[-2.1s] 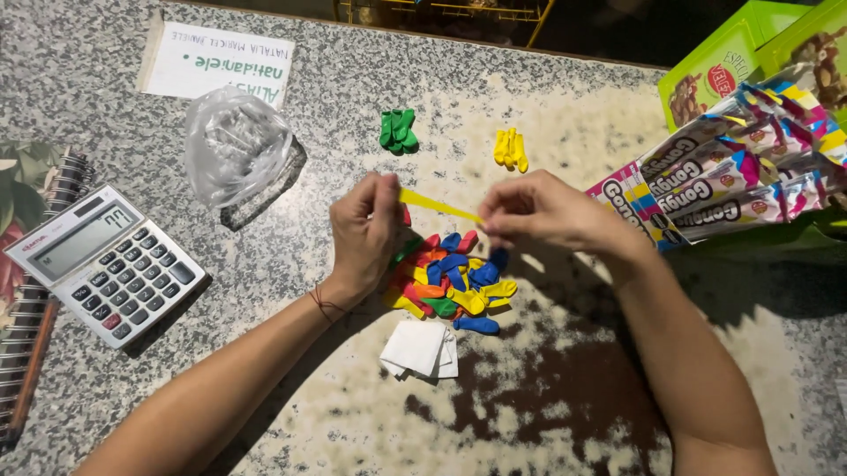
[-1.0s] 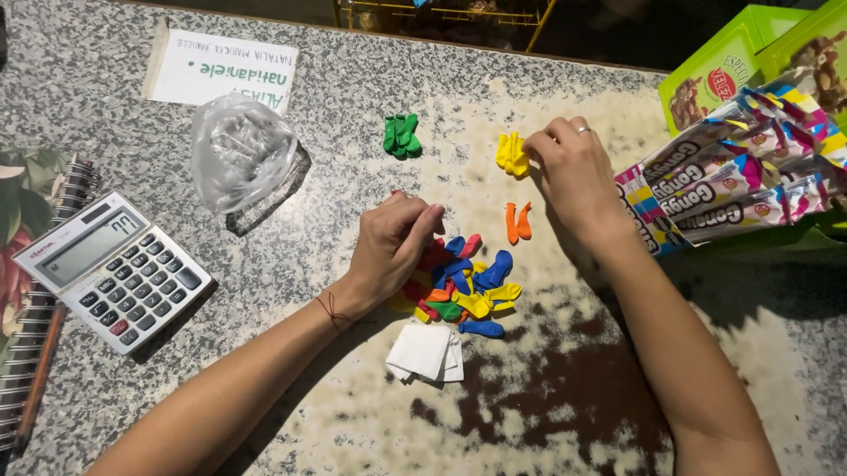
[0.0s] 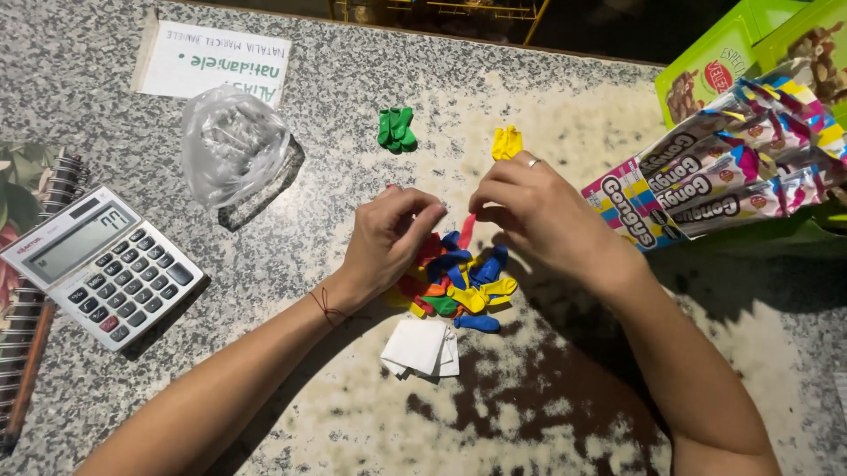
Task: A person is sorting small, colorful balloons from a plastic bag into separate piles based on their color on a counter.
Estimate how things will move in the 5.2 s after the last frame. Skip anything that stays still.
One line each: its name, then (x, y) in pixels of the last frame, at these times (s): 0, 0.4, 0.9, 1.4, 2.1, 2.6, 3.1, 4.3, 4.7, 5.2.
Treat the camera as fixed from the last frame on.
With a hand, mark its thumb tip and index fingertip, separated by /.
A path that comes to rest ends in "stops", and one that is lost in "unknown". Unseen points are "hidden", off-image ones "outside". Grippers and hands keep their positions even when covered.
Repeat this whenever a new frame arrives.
red balloon: (467, 230) (441, 201) (435, 209) (442, 197) (463, 200) (431, 203) (413, 186) (411, 195) stops
blue balloon: hidden hidden hidden hidden hidden hidden hidden (453, 178) (431, 198) (448, 194)
left hand: (441, 209)/(445, 217) (441, 208)/(448, 206) (442, 215)/(446, 221) (429, 206)/(432, 227) (456, 232)/(445, 244) (413, 190)/(420, 182) (347, 165)/(370, 154) (446, 218)/(444, 231) (447, 214)/(433, 231) (431, 212)/(428, 234)
right hand: (476, 219)/(478, 216) (450, 206)/(444, 192) (439, 209)/(435, 203) (454, 189)/(452, 186) (481, 171)/(476, 168) (427, 211)/(430, 206) (416, 205)/(411, 195) (455, 204)/(453, 177) (439, 211)/(437, 203) (459, 179)/(457, 180)

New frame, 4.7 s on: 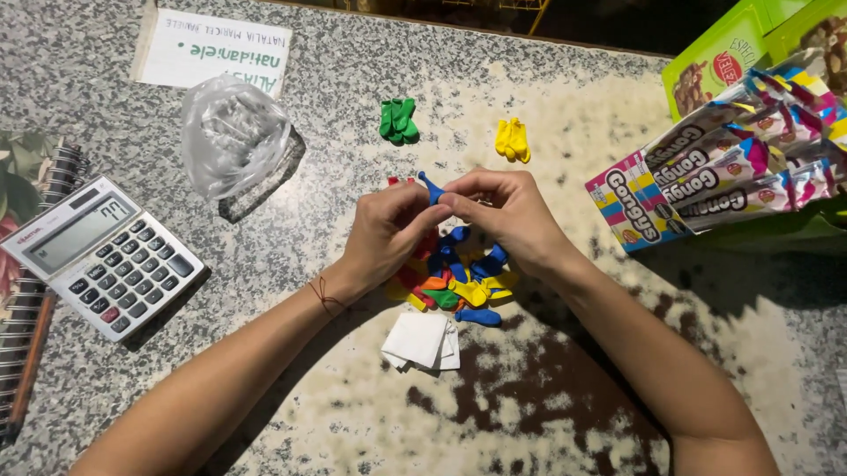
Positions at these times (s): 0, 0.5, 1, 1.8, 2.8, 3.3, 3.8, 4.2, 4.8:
blue balloon: (431, 189) (449, 185) (442, 198) (473, 180) (510, 142) (446, 86) (451, 81) stops
blue balloon: (457, 235) (457, 235) (457, 235) (457, 235) (457, 235) (457, 235) (457, 235) (457, 235) (484, 225)
left hand: (448, 206)/(434, 223) (432, 203)/(428, 226) (446, 224)/(436, 234) (455, 222)/(451, 234) (459, 237)/(454, 240) (459, 246)/(443, 259) (427, 196)/(432, 232) (415, 186)/(431, 225) (458, 225)/(463, 220)
right hand: (439, 202)/(438, 195) (460, 170)/(458, 171) (439, 210)/(439, 201) (500, 146)/(496, 137) (511, 139)/(516, 115) (449, 73)/(450, 52) (498, 151)/(492, 144) (463, 234)/(464, 217) (484, 221)/(481, 216)

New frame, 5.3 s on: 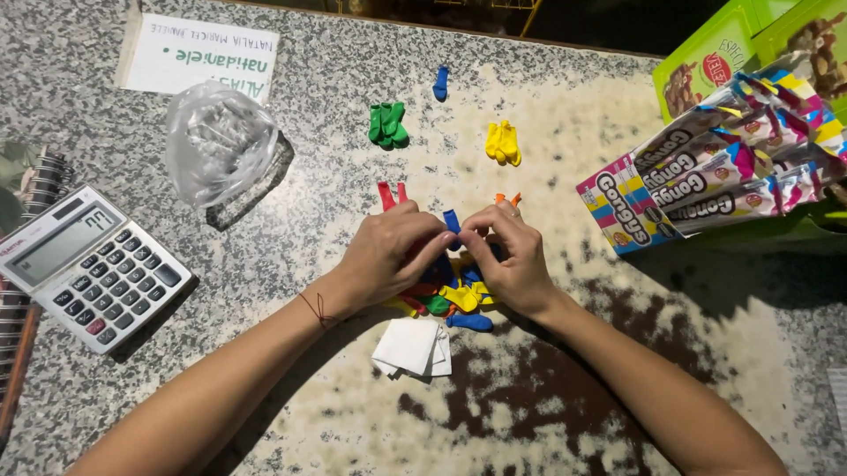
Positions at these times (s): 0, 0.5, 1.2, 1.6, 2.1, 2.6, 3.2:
blue balloon: (453, 227) (454, 222) (469, 240) (493, 218) (461, 232) (458, 85) (450, 82)
left hand: (449, 239)/(444, 245) (438, 226)/(439, 232) (461, 258)/(457, 242) (455, 258)/(446, 258) (446, 240)/(443, 240) (441, 236)/(428, 250) (440, 235)/(409, 263)
right hand: (460, 230)/(459, 238) (475, 222)/(471, 232) (456, 244)/(456, 236) (534, 178)/(527, 177) (457, 237)/(462, 229) (454, 81)/(454, 74) (443, 74)/(450, 70)

